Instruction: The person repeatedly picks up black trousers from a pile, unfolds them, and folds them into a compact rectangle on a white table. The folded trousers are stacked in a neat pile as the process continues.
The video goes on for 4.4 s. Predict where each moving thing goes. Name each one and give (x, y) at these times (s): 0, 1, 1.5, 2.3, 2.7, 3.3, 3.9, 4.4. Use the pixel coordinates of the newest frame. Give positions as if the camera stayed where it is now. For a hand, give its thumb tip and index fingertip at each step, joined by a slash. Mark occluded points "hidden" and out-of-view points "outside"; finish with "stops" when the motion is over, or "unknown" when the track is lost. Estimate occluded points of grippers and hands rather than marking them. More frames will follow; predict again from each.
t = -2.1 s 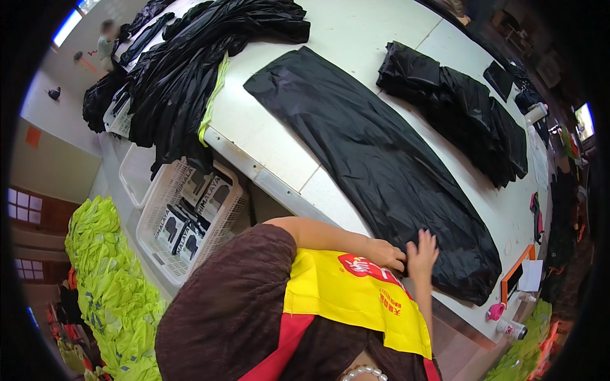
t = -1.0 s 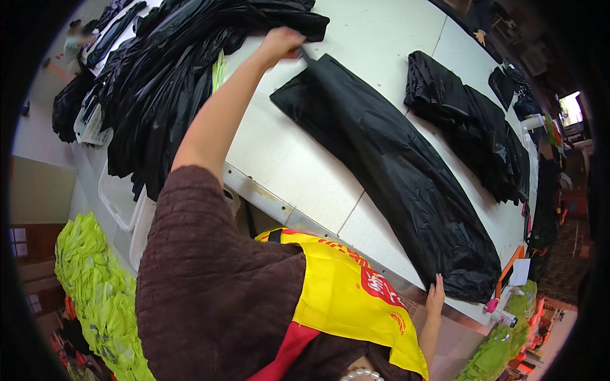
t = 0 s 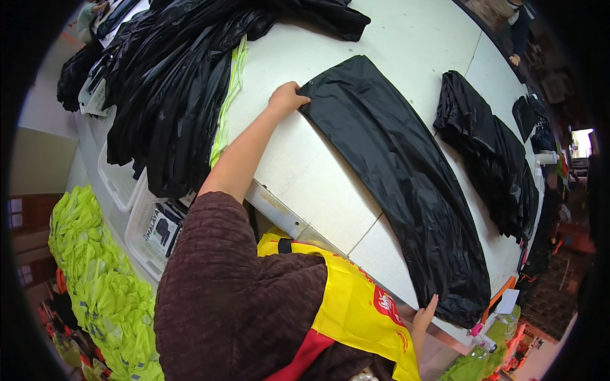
black trousers: (410, 171) (411, 178) (413, 184) (388, 197) (400, 185) (351, 199) (355, 193) (349, 201)
small pink thread snips: hidden hidden hidden hidden hidden (492, 317) (480, 310) (473, 312)
left hand: (307, 99)/(298, 93) (317, 115)/(313, 110) (318, 114)/(315, 114) (317, 124)/(315, 120) (300, 120)/(304, 110) (203, 95)/(198, 95) (224, 75)/(221, 76) (208, 80)/(209, 80)
right hand: (425, 310)/(436, 295) (359, 190)/(356, 173) (348, 163)/(354, 154) (323, 99)/(327, 99) (307, 112)/(311, 112) (459, 285)/(471, 293) (474, 310)/(475, 314) (470, 309)/(466, 310)

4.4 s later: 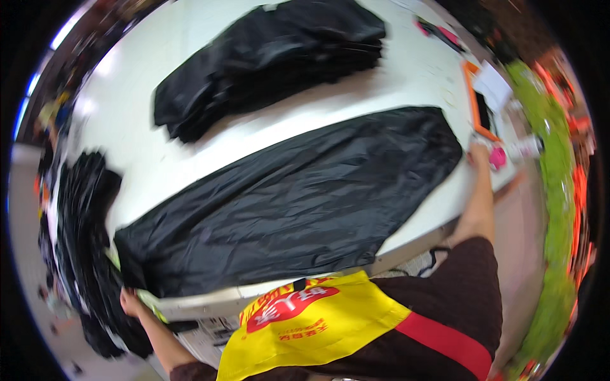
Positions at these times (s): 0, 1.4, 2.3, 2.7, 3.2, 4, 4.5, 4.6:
black trousers: (291, 205) (249, 209) (272, 188) (295, 190) stops
small pink thread snips: (474, 141) (113, 301) (154, 292) (336, 193) (453, 124) (448, 101) (448, 123) (441, 118)
left hand: (120, 292)/(121, 290) (127, 287)/(129, 285) (144, 296)/(141, 293) (217, 249)/(206, 239) (252, 227)/(238, 211) (250, 227)/(238, 212) (244, 228)/(231, 212) (243, 229)/(230, 213)
right hand: (468, 144)/(467, 147) (124, 282)/(122, 275) (172, 285)/(179, 275) (338, 197)/(344, 194) (455, 129)/(458, 135) (448, 101)/(455, 109) (449, 122)/(449, 132) (444, 118)/(442, 132)

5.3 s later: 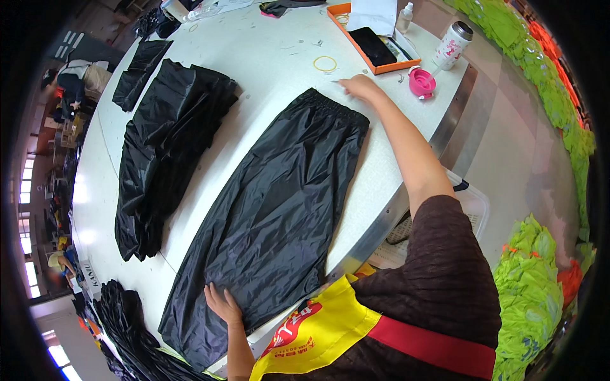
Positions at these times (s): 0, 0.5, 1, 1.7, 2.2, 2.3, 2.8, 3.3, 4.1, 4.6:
black trousers: (267, 219) (267, 219) (249, 246) (259, 255) (256, 270) (254, 272) (252, 274) (251, 273) (248, 245) (255, 252)
small pink thread snips: (338, 82) (379, 95) stops
left hand: (224, 291)/(210, 285) (220, 302)/(205, 299) (192, 353)/(191, 355) (161, 333)/(166, 332) (164, 335)/(164, 333) (161, 337)/(162, 335) (162, 331)/(162, 330) (191, 337)/(180, 337) (211, 347)/(202, 338) (198, 356)/(198, 352)
right hand: (339, 83)/(349, 92) (364, 134)/(360, 115) (237, 264)/(227, 255) (272, 295)/(253, 273) (215, 233)/(204, 226) (219, 224)/(216, 218) (219, 203)/(222, 196) (291, 199)/(294, 168) (330, 204)/(313, 200) (332, 197)/(327, 189)

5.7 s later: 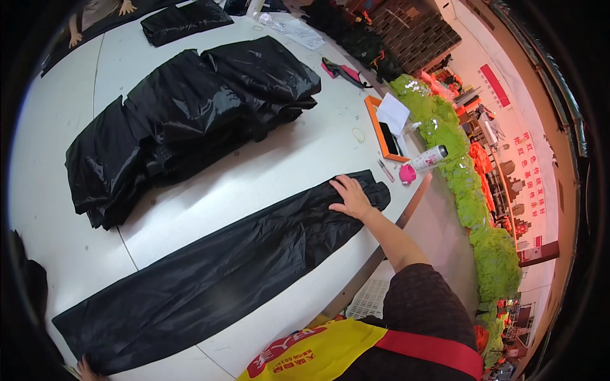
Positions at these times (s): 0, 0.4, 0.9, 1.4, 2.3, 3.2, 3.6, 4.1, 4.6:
black trousers: (224, 271) (215, 275) (188, 284) (159, 304) (210, 277) (252, 284) (230, 266) (234, 261) (239, 252)
left hand: (101, 377)/(84, 362) (101, 379)/(87, 373) outside/(86, 378) unknown
right hand: (327, 204)/(329, 179) (297, 231)/(289, 203) (273, 221)/(271, 202) (287, 196)/(286, 191) (284, 214)/(298, 188) (209, 374)/(176, 353) (261, 380)/(237, 370) (330, 213)/(329, 214) (343, 204)/(343, 197)

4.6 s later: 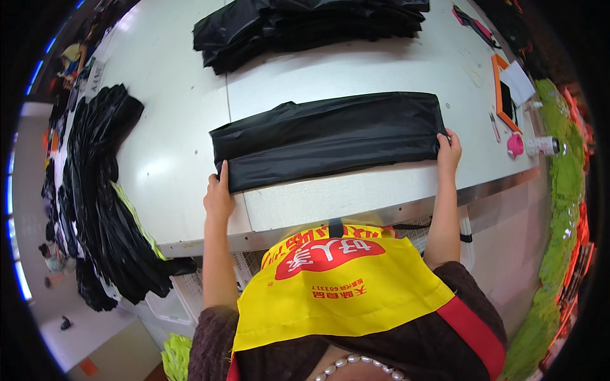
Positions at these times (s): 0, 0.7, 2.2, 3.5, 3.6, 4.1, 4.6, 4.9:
black trousers: (329, 138) (323, 144) (356, 138) (295, 158) (291, 159) outside (234, 15) (234, 15)
left hand: (225, 197)/(225, 166) (229, 134)/(220, 143) (338, 142)/(332, 121) (290, 182)/(274, 153) (285, 185)/(267, 157) (230, 208)/(209, 204) (233, 205)/(215, 201) (189, 206)/(176, 200)
right hand: (441, 133)/(444, 129) (433, 123)/(436, 119) (295, 154)/(285, 147) (326, 145)/(326, 148) (317, 147)/(314, 149) outside (226, 52)/(240, 62) (263, 172)/(259, 155)

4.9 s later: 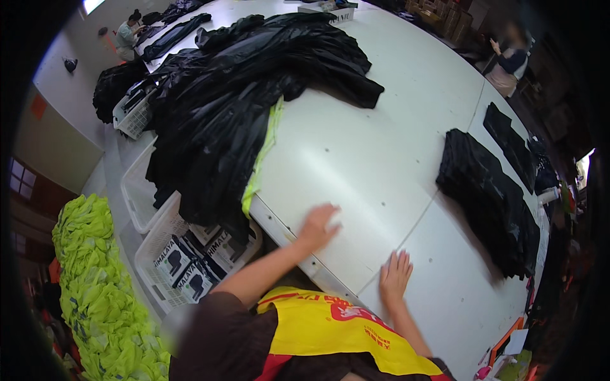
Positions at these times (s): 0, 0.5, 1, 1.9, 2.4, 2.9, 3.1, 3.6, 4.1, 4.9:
black trousers: (224, 100) (245, 70) (299, 170) (399, 300) (389, 304) (334, 275) (355, 289) (374, 322) (365, 359) (351, 349)
left hand: (335, 223)/(334, 206) (226, 92)/(222, 92) (347, 295)/(331, 290) (401, 274)/(406, 246) (327, 304)/(334, 286) (306, 313)/(302, 303) (290, 289)/(295, 265) (331, 288)/(348, 262) (328, 356)/(330, 336) (304, 342)/(298, 334)
right hand: (389, 265)/(399, 253) (377, 277)/(388, 264) (382, 210)/(356, 212) (405, 351)/(404, 346) (434, 323)/(443, 316) (355, 295)/(356, 281) (349, 337)/(348, 325) (371, 364)/(376, 351) (366, 366)/(385, 346) (383, 369)/(387, 364)

